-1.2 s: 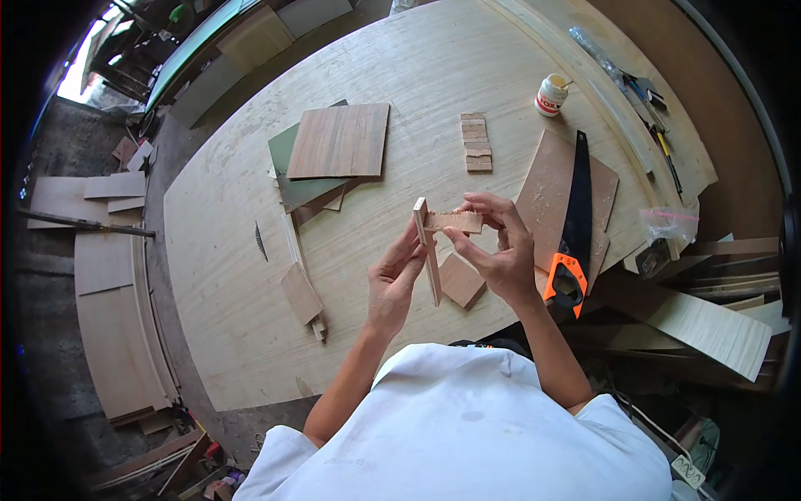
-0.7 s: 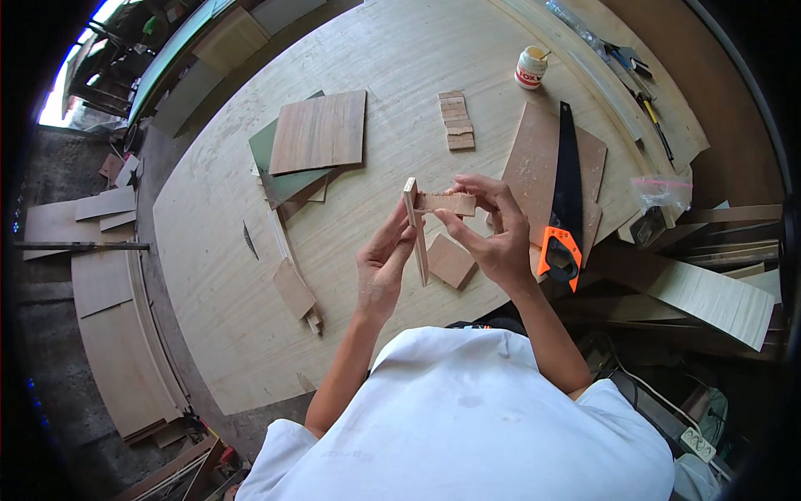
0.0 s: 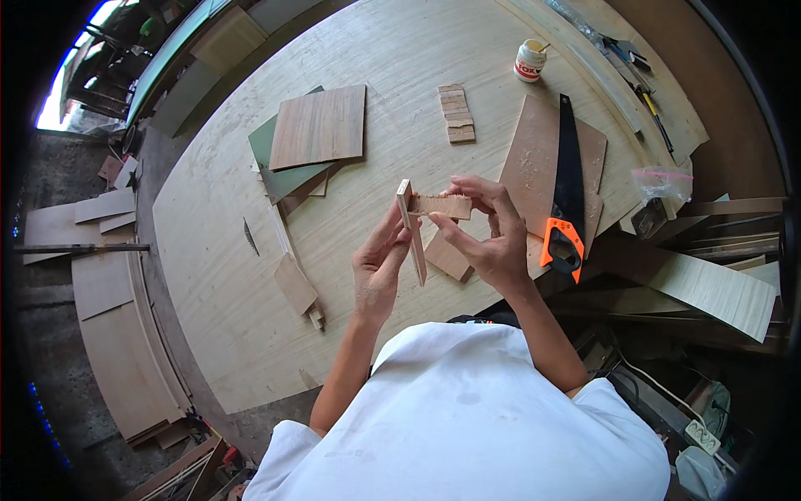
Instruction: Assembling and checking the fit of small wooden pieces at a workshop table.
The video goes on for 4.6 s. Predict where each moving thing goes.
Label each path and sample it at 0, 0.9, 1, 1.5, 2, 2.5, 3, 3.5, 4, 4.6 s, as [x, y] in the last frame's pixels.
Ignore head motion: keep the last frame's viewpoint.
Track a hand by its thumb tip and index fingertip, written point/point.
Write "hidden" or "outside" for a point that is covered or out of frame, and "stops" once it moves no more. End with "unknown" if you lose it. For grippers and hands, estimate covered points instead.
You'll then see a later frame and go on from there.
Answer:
long narrow wooden strip: [413, 233] [414, 240] [414, 240] [416, 243] [438, 244] [439, 245] [437, 243] [435, 242] [433, 243] [439, 248]
small rectangular wooden block: [442, 207] [442, 215] [442, 215] [439, 220] [425, 228] [418, 232] [414, 234] [412, 233] stops
left hand: [406, 243]/[397, 197] [405, 253]/[394, 206] [404, 254]/[394, 206] [402, 254]/[392, 212] [406, 248]/[391, 214] [434, 257]/[394, 212] [432, 253]/[398, 214] [426, 250]/[395, 211] [419, 251]/[395, 212] [409, 244]/[399, 214]
right hand: [436, 225]/[454, 179] [435, 233]/[456, 186] [435, 234]/[455, 187] [430, 240]/[453, 193] [417, 246]/[431, 206] [418, 249]/[422, 211] [418, 252]/[426, 210] [468, 236]/[465, 212] [459, 241]/[453, 226] [502, 238]/[485, 260]

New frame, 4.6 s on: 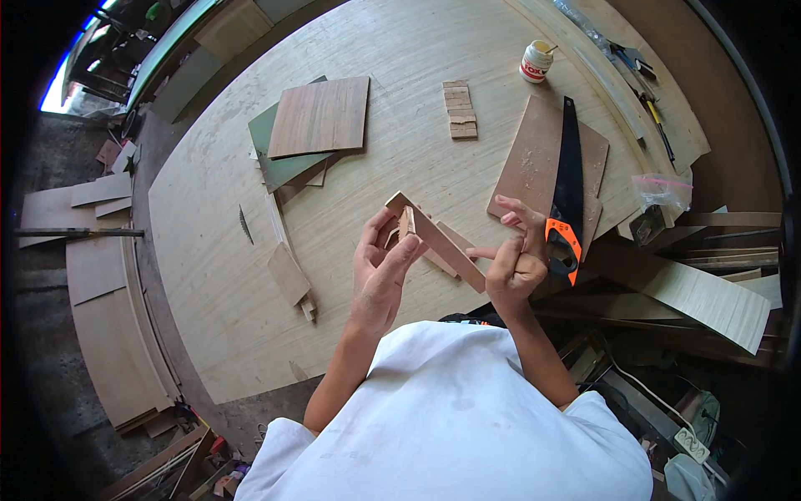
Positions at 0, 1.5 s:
left hand: [408, 236]/[399, 206] [393, 226]/[396, 207]
right hand: [502, 235]/[484, 256] [480, 258]/[459, 252]

